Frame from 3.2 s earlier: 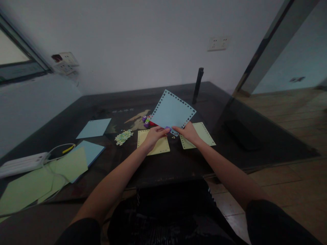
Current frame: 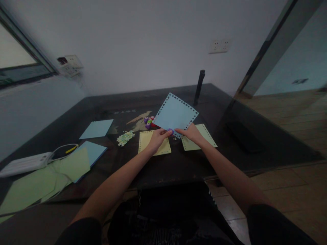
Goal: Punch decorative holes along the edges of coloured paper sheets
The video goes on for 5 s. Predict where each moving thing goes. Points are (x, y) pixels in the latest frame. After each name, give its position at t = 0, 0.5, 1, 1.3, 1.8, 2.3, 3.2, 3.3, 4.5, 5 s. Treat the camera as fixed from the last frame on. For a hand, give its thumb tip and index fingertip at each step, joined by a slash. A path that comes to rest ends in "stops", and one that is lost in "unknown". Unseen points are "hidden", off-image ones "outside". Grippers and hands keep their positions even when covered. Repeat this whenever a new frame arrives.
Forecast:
light blue paper sheet with punched edges: (175, 115) (177, 114) (181, 110) (181, 110) (181, 110) (181, 110) (181, 110) (181, 110) (208, 97) (217, 103)
small purple craft punch: (171, 131) (171, 131) (170, 131) (172, 138) (172, 139) (172, 138) (173, 139) (173, 139) (171, 131) (178, 115)
left hand: (173, 131)/(173, 132) (172, 131)/(173, 131) (173, 135)/(172, 130) (172, 142)/(176, 135) (167, 142)/(177, 135) (167, 141)/(177, 135) (175, 142)/(177, 136) (175, 141)/(177, 135) (173, 132)/(173, 130) (179, 115)/(178, 116)
right hand: (176, 130)/(176, 121) (176, 128)/(178, 120) (179, 125)/(180, 118) (179, 125)/(181, 118) (179, 125)/(180, 119) (180, 125)/(180, 119) (179, 125)/(181, 116) (180, 125)/(181, 116) (201, 112)/(203, 110) (212, 117)/(211, 116)

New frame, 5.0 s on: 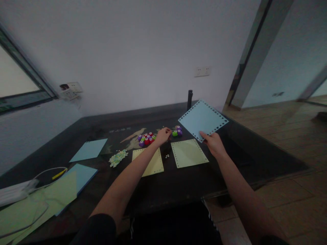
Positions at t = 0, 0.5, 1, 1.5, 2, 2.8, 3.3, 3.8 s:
light blue paper sheet with punched edges: (202, 120) (197, 122) (183, 137) (185, 142) (189, 148) (189, 152) stops
left hand: (171, 132)/(171, 133) (173, 129)/(173, 131) (169, 139)/(169, 143) (171, 145)/(169, 141) (176, 155)/(177, 155) (177, 157)/(178, 157) stops
right hand: (199, 133)/(200, 132) (197, 135)/(197, 133) (189, 146)/(188, 144) (195, 138)/(195, 135) (196, 140)/(196, 135) (196, 146)/(194, 139) (197, 146)/(194, 139) (196, 145)/(194, 142)

